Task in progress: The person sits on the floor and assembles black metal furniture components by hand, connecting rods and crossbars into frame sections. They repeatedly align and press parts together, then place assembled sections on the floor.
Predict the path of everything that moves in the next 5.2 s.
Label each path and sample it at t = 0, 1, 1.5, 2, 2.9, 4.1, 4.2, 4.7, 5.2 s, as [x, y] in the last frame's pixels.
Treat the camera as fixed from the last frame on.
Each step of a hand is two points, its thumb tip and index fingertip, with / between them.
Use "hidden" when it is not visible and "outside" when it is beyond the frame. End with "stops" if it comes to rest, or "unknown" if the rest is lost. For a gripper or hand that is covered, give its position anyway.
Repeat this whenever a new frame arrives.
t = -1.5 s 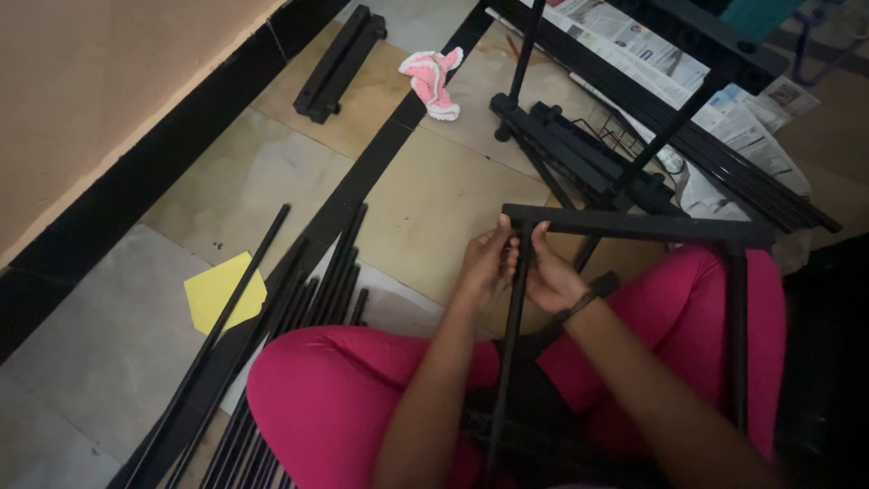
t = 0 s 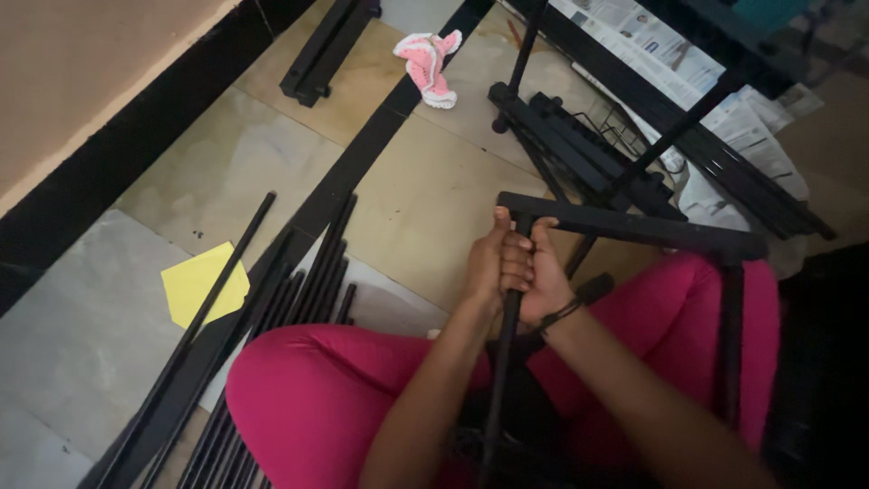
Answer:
black crossbar with sockets: [630, 227] [483, 202] [483, 202] [483, 202] [483, 202] [678, 106] [669, 118] [730, 138] [617, 292]
black frame with two rods: [597, 441] [494, 367] [495, 354] [494, 380] [462, 240] [484, 210] [497, 215] [495, 224] [501, 234]
left hand: [498, 207]/[523, 247] [479, 213]/[486, 255] [479, 212]/[489, 256] [517, 325]/[512, 324] [280, 196]/[297, 229] [381, 182]/[389, 204] [402, 186]/[404, 210] [423, 191]/[416, 204] [432, 214]/[383, 189]
right hand: [545, 216]/[528, 247] [517, 225]/[493, 258] [512, 223]/[486, 263] [719, 306]/[738, 313] [601, 156]/[587, 151] [679, 145]/[644, 154] [688, 142]/[645, 149] [727, 160]/[672, 169] [615, 318]/[574, 320]

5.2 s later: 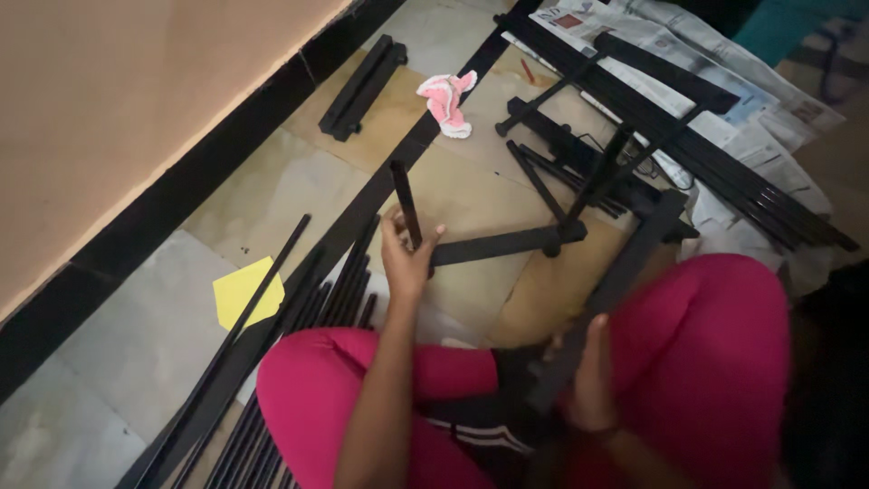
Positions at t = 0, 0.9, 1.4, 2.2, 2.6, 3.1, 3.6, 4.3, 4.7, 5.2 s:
black crossbar with sockets: [608, 299] [515, 253] [494, 252] [569, 103] [549, 114] [543, 119] [559, 115] [524, 125] [525, 126] [511, 130]
black frame with two rods: [500, 246] [482, 245] [482, 245] [513, 246] [513, 246] [512, 248] [496, 249] [483, 256] [461, 258] [459, 254]
left hand: [440, 229]/[399, 207] [514, 277]/[518, 262] [498, 261]/[491, 228] [591, 123]/[528, 85] [583, 128]/[526, 114] [587, 130]/[529, 112] [467, 151]/[423, 102] [421, 196]/[347, 156] [424, 206]/[418, 191] [410, 204]/[415, 182]
right hand: [606, 322]/[571, 326] [512, 334]/[532, 296] [590, 246]/[586, 239] [579, 204]/[585, 194] [580, 203]/[583, 200] [577, 205]/[583, 200] [568, 211]/[580, 201] [572, 219]/[609, 190] [449, 232]/[463, 185] [389, 203]/[380, 125]

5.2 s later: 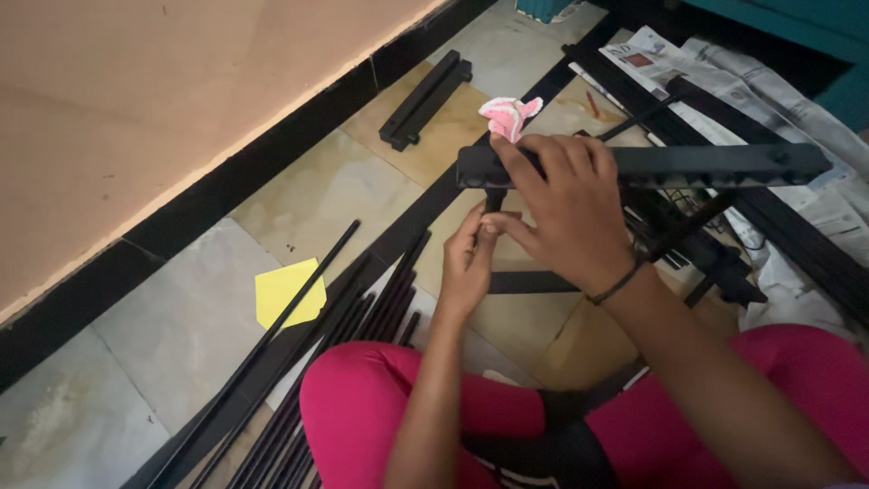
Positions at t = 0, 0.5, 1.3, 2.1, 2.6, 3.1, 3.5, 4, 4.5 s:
black crossbar with sockets: [641, 166] [642, 169] [644, 171] [604, 178] [610, 172] [603, 173] [657, 176] [668, 191] [781, 199]
black frame with two rods: [543, 281] [546, 281] [541, 281] [569, 272] [565, 264] [562, 263] [572, 264] [598, 274] [562, 281]
left hand: [493, 221]/[498, 199] [495, 221]/[506, 210] [494, 220]/[505, 215] [477, 222]/[467, 189] [439, 198]/[460, 189] [449, 195]/[436, 172] [545, 242]/[536, 168] [603, 253]/[612, 230] [718, 247]/[718, 205]
right hand: [487, 220]/[498, 141] [484, 216]/[500, 142] [482, 215]/[500, 143] [748, 205]/[734, 180] [770, 185]/[721, 172] [767, 185]/[723, 181] [777, 166]/[723, 172] [677, 212]/[668, 190] [669, 233]/[673, 200]

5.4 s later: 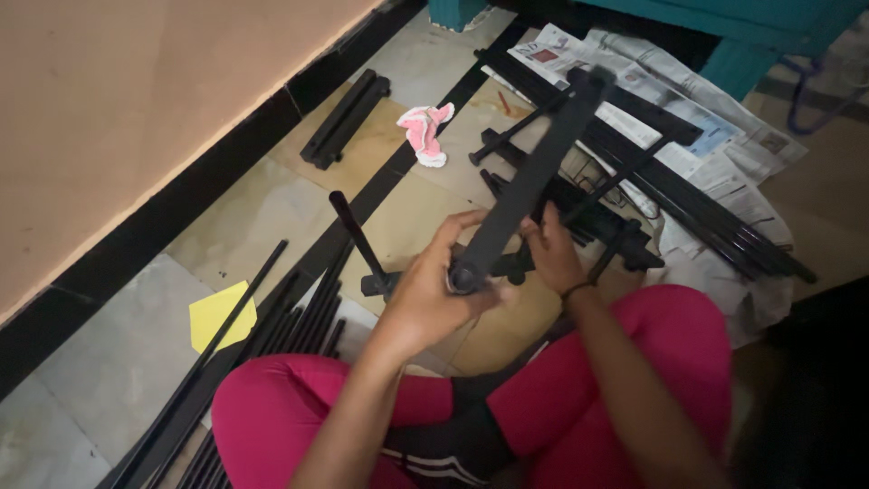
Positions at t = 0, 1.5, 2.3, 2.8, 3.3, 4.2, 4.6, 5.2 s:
black crossbar with sockets: [530, 182] [499, 156] [294, 209] [283, 206] [293, 239] [426, 268] [416, 282] [429, 286]
black frame with two rods: [455, 274] [468, 271] [444, 289] [441, 289] [447, 290] [440, 287] stops
left hand: [506, 291]/[487, 215] [456, 249]/[436, 212] [307, 316]/[277, 276] [297, 314]/[265, 267] [295, 313]/[265, 265] [374, 351]/[352, 295] [394, 400]/[372, 302] [417, 333]/[400, 284]
right hand: [527, 222]/[535, 202] [522, 224]/[528, 207] [358, 259]/[361, 242] [362, 260]/[364, 245] [360, 261]/[365, 246] [483, 290]/[468, 263] [435, 262]/[429, 263] [455, 286]/[449, 284]

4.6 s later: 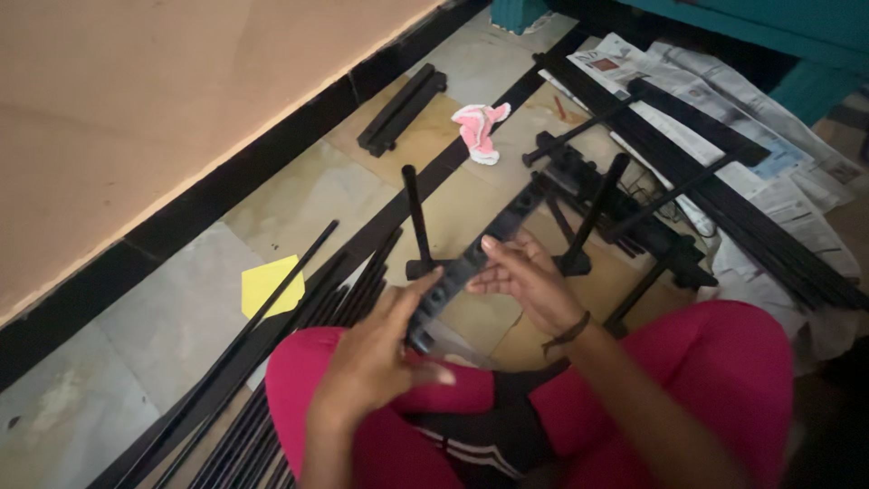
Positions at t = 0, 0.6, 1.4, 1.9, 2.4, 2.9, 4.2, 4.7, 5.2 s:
black crossbar with sockets: [478, 258] [487, 265] [514, 146] [526, 149] [529, 148] [528, 150] [533, 146] [533, 146] [504, 158]
black frame with two rods: [497, 266] [497, 266] [500, 266] [506, 263] [504, 262] [504, 263] [524, 261] stops
left hand: [450, 367]/[436, 272] [475, 307]/[463, 258] [506, 176]/[504, 121] [522, 179]/[537, 124] [527, 177]/[544, 124] [526, 180]/[544, 126] [542, 232]/[561, 198] [539, 240]/[543, 224] [722, 91]/[686, 95]
right hand: [494, 243]/[485, 244] [507, 271]/[499, 269] [589, 215]/[583, 207] [586, 213]/[579, 212] stops

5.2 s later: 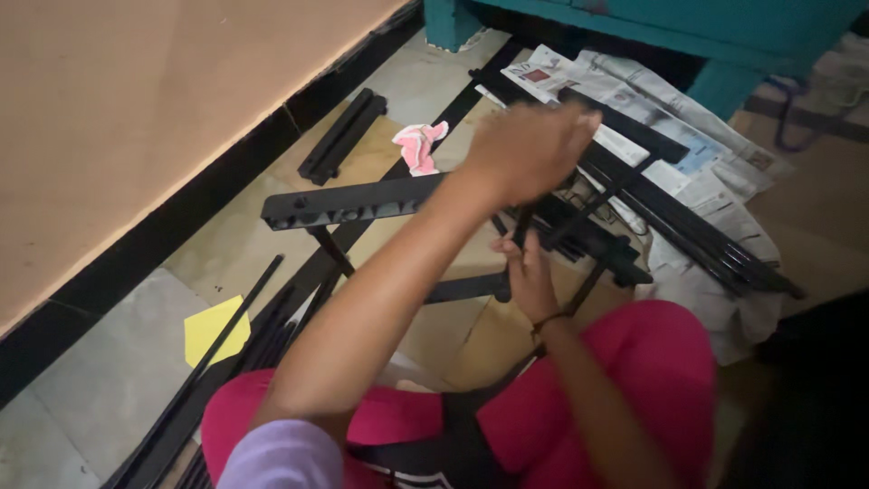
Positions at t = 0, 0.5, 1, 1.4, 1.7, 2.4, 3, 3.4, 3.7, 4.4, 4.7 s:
black crossbar with sockets: [414, 194] [421, 200] [425, 198] [434, 203] [438, 208] [426, 220] [445, 214] [436, 214] [449, 211] stops
black frame with two rods: [459, 289] [464, 290] [459, 290] [436, 297] [434, 303] [435, 309] [435, 304] [440, 304] [441, 300] [441, 299] [432, 306]
left hand: [594, 120]/[572, 123] [629, 99]/[600, 59] [617, 131]/[590, 72] [386, 167]/[374, 156] [339, 187]/[338, 210] [331, 147]/[331, 149] [370, 129]/[356, 79] [389, 138]/[366, 88] [395, 154]/[374, 113] [396, 167]/[378, 191] [397, 167]/[372, 191]
right hand: [509, 239]/[508, 235] [513, 242]/[510, 239] [511, 242]/[514, 230] [516, 246]/[515, 241] [520, 253]/[537, 237] [353, 274]/[354, 264] [354, 274]/[354, 267] [358, 274]/[356, 260] [362, 274]/[363, 250] [359, 276]/[362, 251] [405, 318]/[411, 314]

